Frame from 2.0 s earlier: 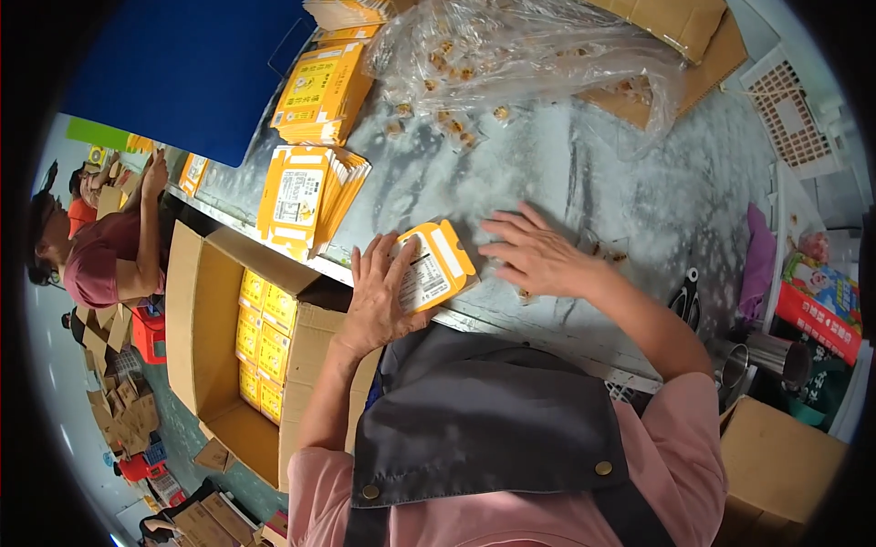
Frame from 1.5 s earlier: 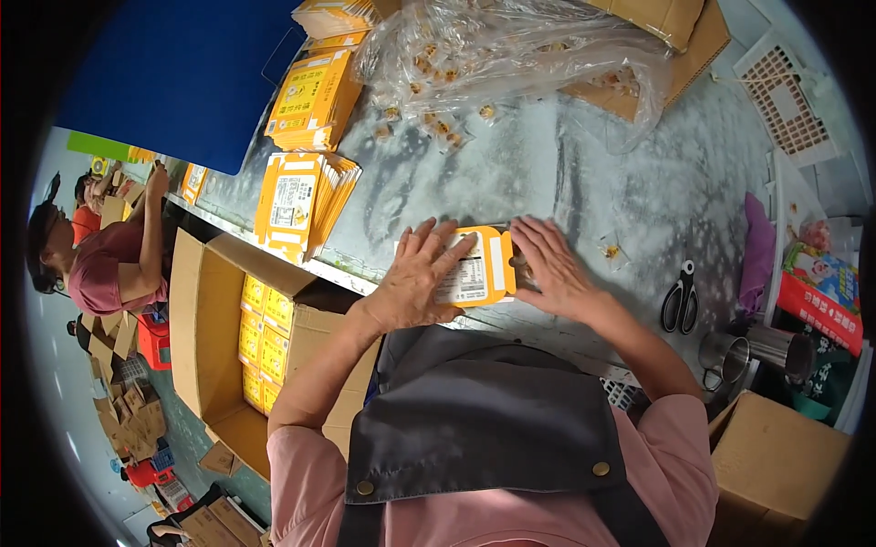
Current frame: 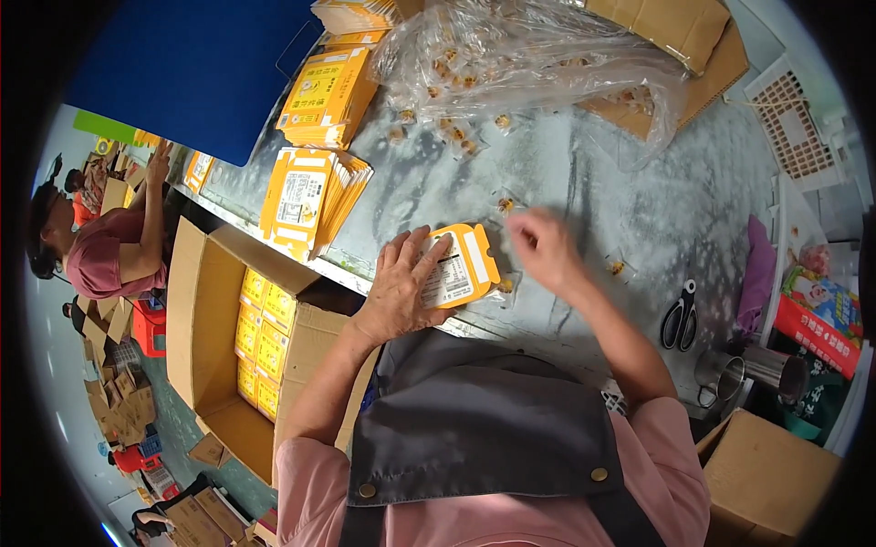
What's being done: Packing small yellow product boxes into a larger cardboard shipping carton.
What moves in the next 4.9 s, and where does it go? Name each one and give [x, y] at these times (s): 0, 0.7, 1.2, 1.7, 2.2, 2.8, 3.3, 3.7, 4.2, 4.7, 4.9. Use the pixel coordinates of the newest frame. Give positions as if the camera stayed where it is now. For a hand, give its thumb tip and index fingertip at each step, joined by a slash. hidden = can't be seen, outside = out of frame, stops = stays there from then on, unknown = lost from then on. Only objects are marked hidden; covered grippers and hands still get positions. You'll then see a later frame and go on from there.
small yellow product box: [450, 268] [452, 264] [453, 265] [445, 260] [492, 244] [484, 267] [481, 275] [482, 276] [458, 269] [436, 277] [426, 250]
bunch of wrapped candies: [506, 283] [516, 259] hidden hidden hidden hidden hidden hidden hidden hidden hidden
left hand: [440, 312]/[449, 238] [438, 308]/[448, 237] [440, 309]/[449, 239] [443, 305]/[436, 231] [469, 253]/[429, 208] [451, 243]/[451, 235] [459, 238]/[456, 244] [477, 259]/[432, 224] [451, 256]/[394, 221] [401, 246]/[373, 221] [366, 235]/[373, 210]
right hand: [515, 234]/[508, 222] [514, 274]/[513, 250] [606, 258]/[614, 239] [491, 238]/[481, 223] [534, 253]/[550, 201] [522, 240]/[511, 230] [507, 233]/[500, 232] [514, 247]/[527, 216] [495, 239]/[490, 210] [480, 217]/[473, 215] [470, 193]/[453, 206]

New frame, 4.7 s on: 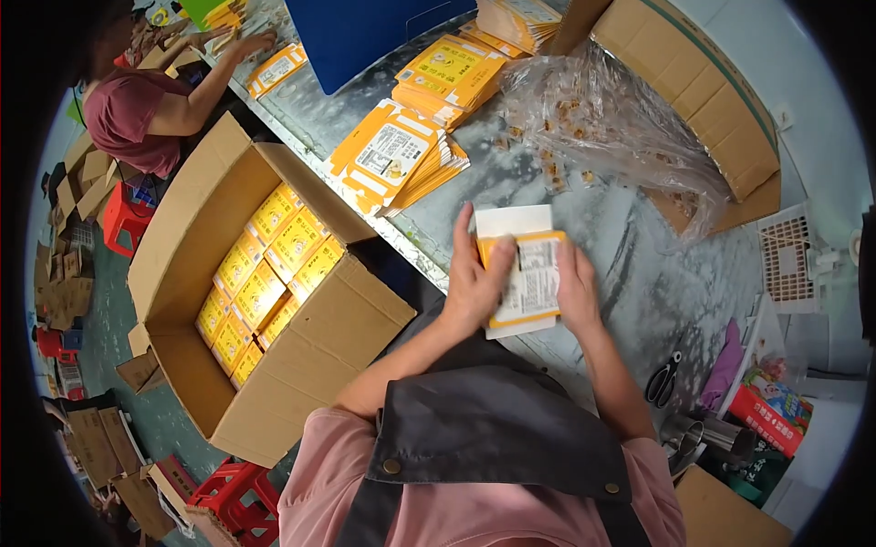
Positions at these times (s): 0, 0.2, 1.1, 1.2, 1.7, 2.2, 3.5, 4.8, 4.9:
small yellow product box: [524, 278] [520, 252] [253, 278] [239, 288] [280, 324] [281, 309] stops
small yellow product box: [385, 153] [385, 153] [385, 153] [385, 153] [385, 153] [385, 153] [520, 239] [532, 301] [532, 304]
left hand: [506, 239]/[470, 206] [471, 216]/[467, 198] [295, 315]/[241, 249] [275, 317]/[226, 269] [306, 348]/[274, 304] [282, 264]/[266, 239] [488, 234]/[473, 222] [524, 257]/[521, 260] [531, 264]/[522, 268]
right hand: [567, 244]/[552, 240] [559, 222]/[533, 226] [354, 273]/[353, 291] [367, 264]/[363, 282] [399, 259]/[393, 275] [428, 203]/[426, 206] [522, 240]/[542, 221] [570, 269]/[564, 268] [568, 268]/[564, 273]

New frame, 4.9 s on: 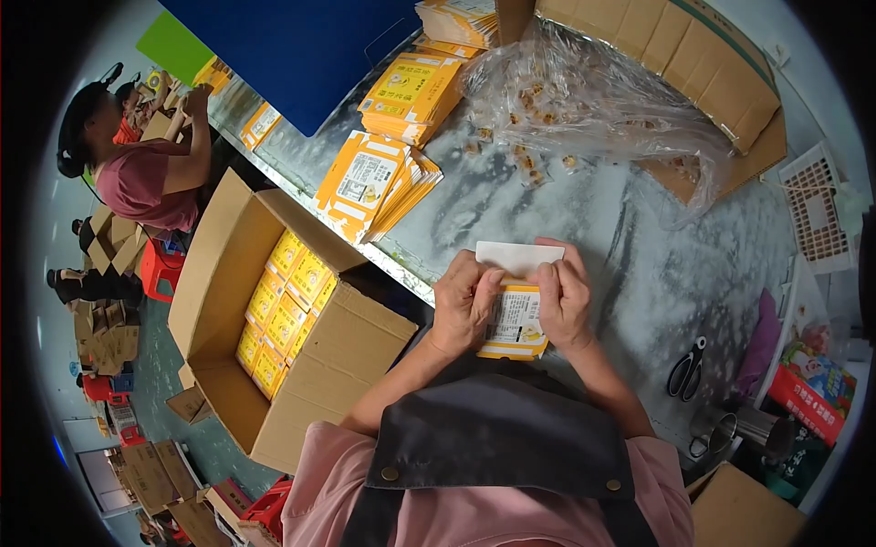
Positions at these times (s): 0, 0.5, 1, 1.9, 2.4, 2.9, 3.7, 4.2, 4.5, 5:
small yellow product box: [515, 309] [514, 295] [452, 274] [452, 293] [473, 300] [477, 299] [476, 300] [476, 301] [489, 295] [529, 293]
bunch of wrapped candies: hidden hidden hidden [573, 231] [579, 268] [577, 270] [601, 281] [588, 290] [585, 311] [582, 317]
left hand: [500, 270]/[494, 274] [500, 276]/[462, 234] [398, 271]/[384, 259] [451, 331]/[478, 264] [478, 345]/[480, 266] [482, 340]/[479, 264] [484, 341]/[478, 264] [485, 342]/[481, 266] [493, 338]/[498, 261] [525, 339]/[559, 267]
right hand: [542, 268]/[541, 272] [526, 287]/[547, 246] [514, 170]/[525, 136] [567, 196]/[569, 173] [622, 275]/[637, 247] [593, 291]/[603, 268] [562, 291]/[570, 264] [539, 296]/[543, 266] [577, 345]/[602, 287] [564, 344]/[588, 280]

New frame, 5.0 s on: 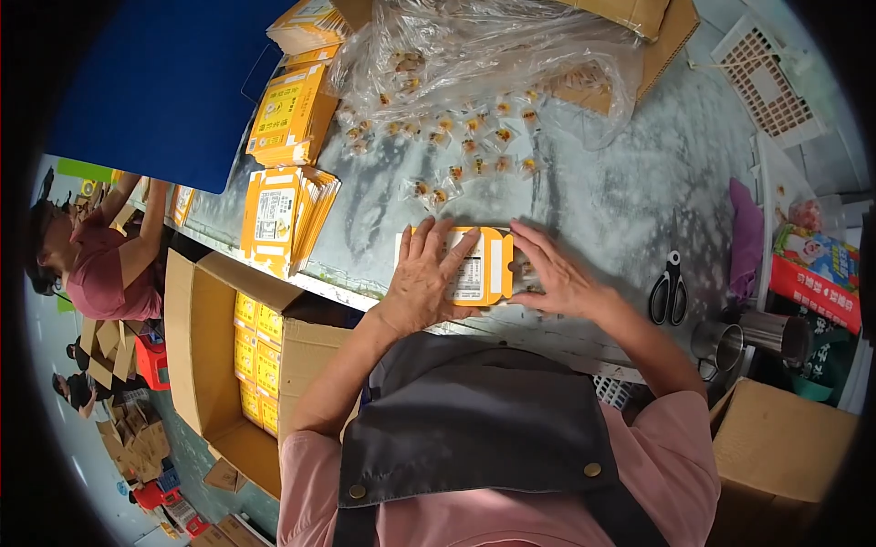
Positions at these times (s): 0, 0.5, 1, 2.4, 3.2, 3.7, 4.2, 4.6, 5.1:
small yellow product box: [463, 265] [460, 266] [459, 269] [466, 276] [441, 249] [338, 308] [239, 369] [241, 404] [256, 399]
left hand: [473, 314]/[477, 231] [469, 311]/[475, 231] [473, 309]/[467, 234] [428, 245]/[435, 250] [391, 242]/[362, 214] [361, 348]/[328, 301] [267, 394]/[198, 352] [262, 417]/[221, 401] [269, 411]/[244, 392]
right hand: [517, 305]/[517, 232] [525, 298]/[526, 250] [520, 259]/[514, 246] [497, 241]/[486, 235] [475, 216]/[461, 214] [368, 254]/[344, 272] [259, 313]/[270, 327] [274, 308]/[285, 310] [278, 303]/[287, 309]

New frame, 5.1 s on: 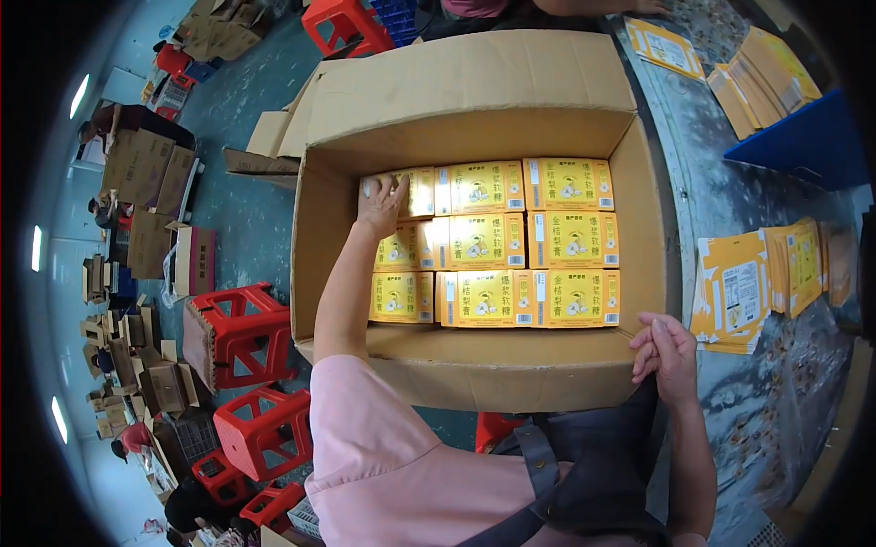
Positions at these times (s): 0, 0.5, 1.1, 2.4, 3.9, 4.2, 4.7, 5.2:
small yellow product box: [734, 291] [734, 291] [748, 289] [718, 465] [710, 469] [710, 466] [707, 475] [713, 471]
left hand: [393, 220]/[403, 175] [581, 189]/[602, 165] [743, 253]/[732, 233] [706, 467]/[720, 428] [699, 473]/[714, 431] [707, 454]/[712, 420] [707, 443]/[716, 421] [699, 480]/[732, 446]
right hand: [659, 320]/[641, 318] [728, 339]/[719, 332] [738, 326]/[726, 326] [703, 480]/[713, 470] [712, 483]/[717, 468] [717, 482]/[711, 472] [721, 494]/[717, 486] [716, 479]/[711, 476]

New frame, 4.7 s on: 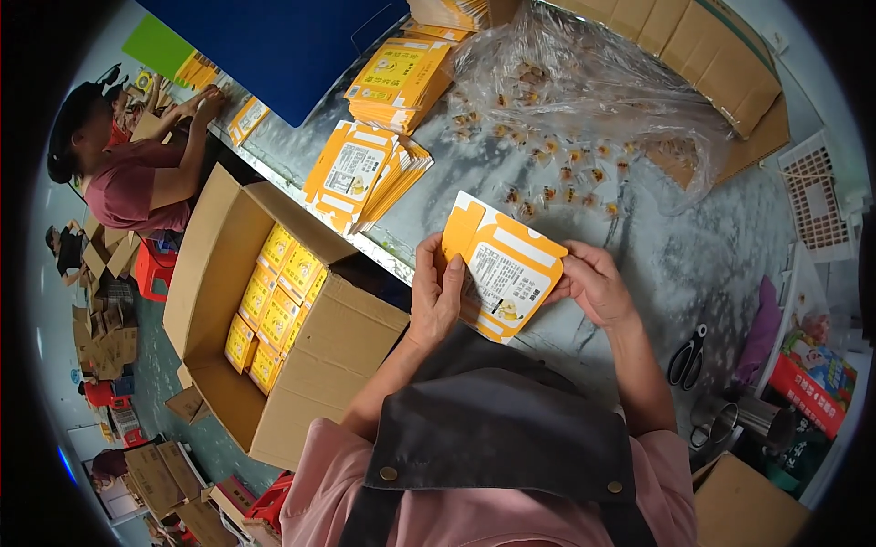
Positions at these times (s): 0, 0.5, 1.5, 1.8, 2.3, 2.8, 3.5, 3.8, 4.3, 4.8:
small yellow product box: [502, 271] [516, 258] [504, 256] [506, 275] [504, 300] [510, 299] [425, 250] [430, 248] [460, 267] [473, 265]
bunch of wrapped candies: [550, 198] [550, 198] [550, 198] [550, 198] [550, 198] [550, 198] [554, 250] [572, 274] [572, 274] [567, 283]
left hand: [456, 257]/[449, 236] [503, 282]/[469, 229] [469, 246]/[451, 216] [466, 243]/[467, 241] [467, 250]/[467, 250] [501, 284]/[464, 237] [410, 309]/[414, 244] [429, 299]/[452, 219] [472, 313]/[458, 232] [473, 312]/[477, 227]
right hand: [564, 257]/[545, 260] [565, 253]/[556, 257] [540, 238]/[537, 206] [544, 244]/[531, 227] [534, 256]/[529, 250] [526, 267]/[553, 226] [524, 271]/[520, 240] [576, 211]/[581, 184] [567, 195]/[572, 169] [574, 328]/[582, 249]

